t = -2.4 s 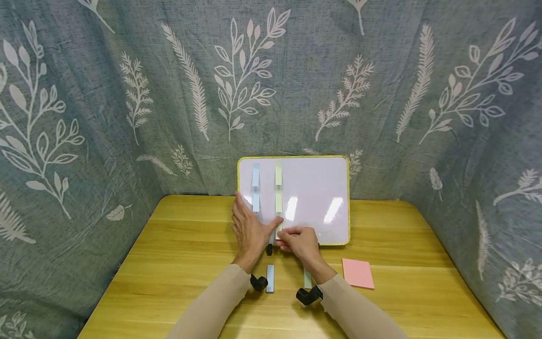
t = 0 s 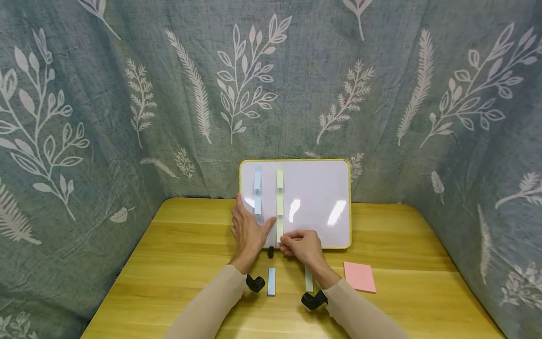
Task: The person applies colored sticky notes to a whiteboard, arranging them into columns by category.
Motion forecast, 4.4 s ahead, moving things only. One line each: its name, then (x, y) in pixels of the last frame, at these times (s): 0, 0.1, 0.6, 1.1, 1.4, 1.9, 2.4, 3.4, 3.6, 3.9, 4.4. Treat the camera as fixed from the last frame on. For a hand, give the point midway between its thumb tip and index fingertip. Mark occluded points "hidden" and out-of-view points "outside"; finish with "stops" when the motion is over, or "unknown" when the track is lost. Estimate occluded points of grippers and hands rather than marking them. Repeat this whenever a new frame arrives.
pink sticky note pad: (360, 277) (360, 277) (360, 277) (360, 277) (360, 277) (360, 277) (360, 277) (357, 275) (354, 275) (349, 277) (348, 279)
left hand: (263, 203) (263, 204) (264, 204) (274, 212) (286, 222) (307, 238) (324, 254) (342, 265) (343, 268) stops
right hand: (287, 235) (287, 235) (294, 237) (308, 239) (318, 241) (332, 245) (345, 254) (354, 276) (351, 276) (347, 277) (349, 270)

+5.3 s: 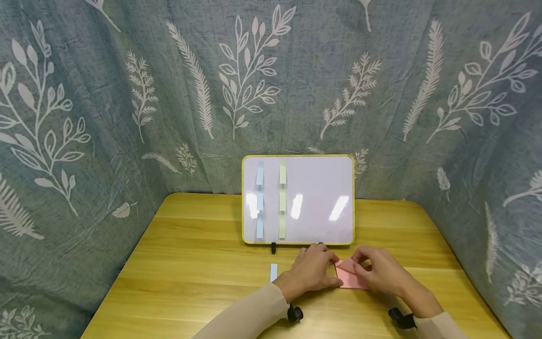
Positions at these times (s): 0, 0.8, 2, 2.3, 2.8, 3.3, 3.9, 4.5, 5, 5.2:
pink square sticky note: (349, 266) (350, 264) (354, 257) (356, 254) (360, 249) (365, 234) (359, 234) (352, 229) (346, 231) (343, 236)
right hand: (355, 263) (356, 258) (362, 248) (364, 244) (370, 239) (377, 231) (371, 229) (364, 228) (359, 226) (356, 227)

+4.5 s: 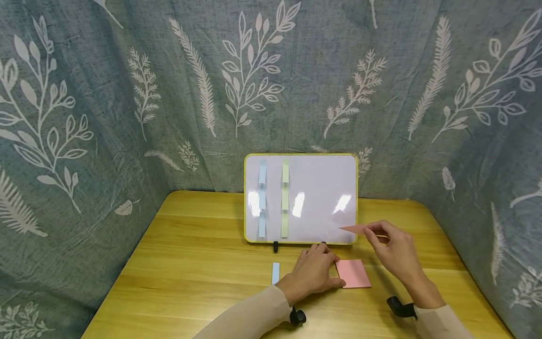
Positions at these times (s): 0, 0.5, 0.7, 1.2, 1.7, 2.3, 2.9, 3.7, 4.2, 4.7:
pink square sticky note: (355, 229) (349, 231) (346, 236) (347, 236) (349, 231) (347, 220) (337, 199) (323, 176) (316, 173) (316, 173)
left hand: (346, 268) (344, 267) (341, 263) (337, 255) (324, 235) (303, 200) (294, 173) (301, 161) (305, 160) (307, 159)
right hand: (367, 228) (363, 226) (359, 227) (359, 225) (363, 218) (362, 212) (355, 198) (337, 180) (331, 176) (330, 176)

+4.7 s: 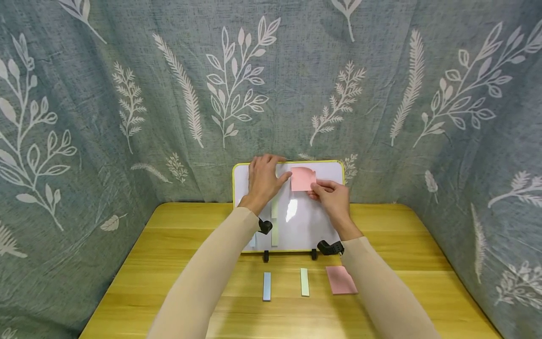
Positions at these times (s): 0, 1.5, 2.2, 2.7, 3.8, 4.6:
left hand: (294, 166) (297, 164) (300, 163) (307, 164) (309, 165) (300, 163)

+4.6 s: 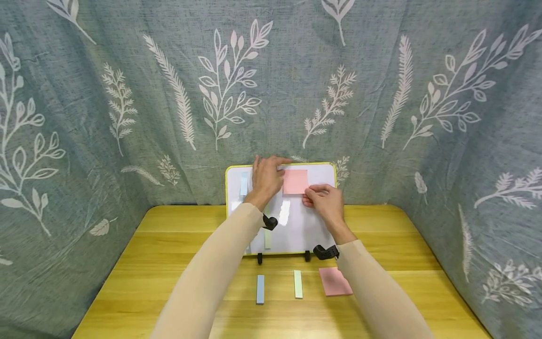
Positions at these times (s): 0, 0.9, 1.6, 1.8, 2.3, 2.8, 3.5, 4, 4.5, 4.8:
left hand: (293, 165) (286, 185) (298, 233) (300, 243) (302, 256) (307, 264) (311, 267) (313, 267) (325, 270) (327, 271)
right hand: (312, 188) (315, 206) (326, 254) (330, 266) (333, 279) (333, 282) (335, 279) (333, 272) stops

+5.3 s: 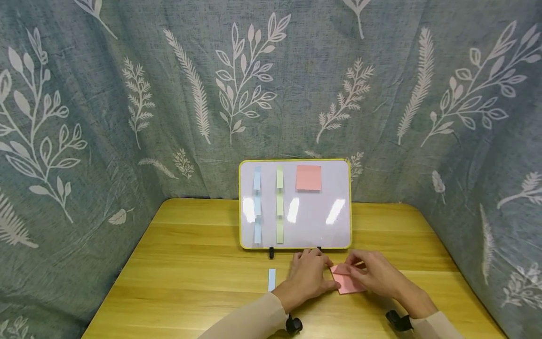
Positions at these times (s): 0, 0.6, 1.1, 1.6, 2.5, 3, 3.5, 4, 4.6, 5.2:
pink square sticky note: (344, 269) (346, 264) (348, 255) (354, 240) (343, 234) (339, 240) (337, 239) (334, 229) (330, 221) (325, 216)
left hand: (340, 273) (340, 272) (340, 272) (340, 272) (340, 272) (339, 273) (338, 271) (335, 264) (323, 241) (304, 214)
right hand: (348, 265) (352, 255) (357, 244) (364, 234) (357, 233) (352, 233) (350, 229) (351, 218) (347, 215) (342, 212)

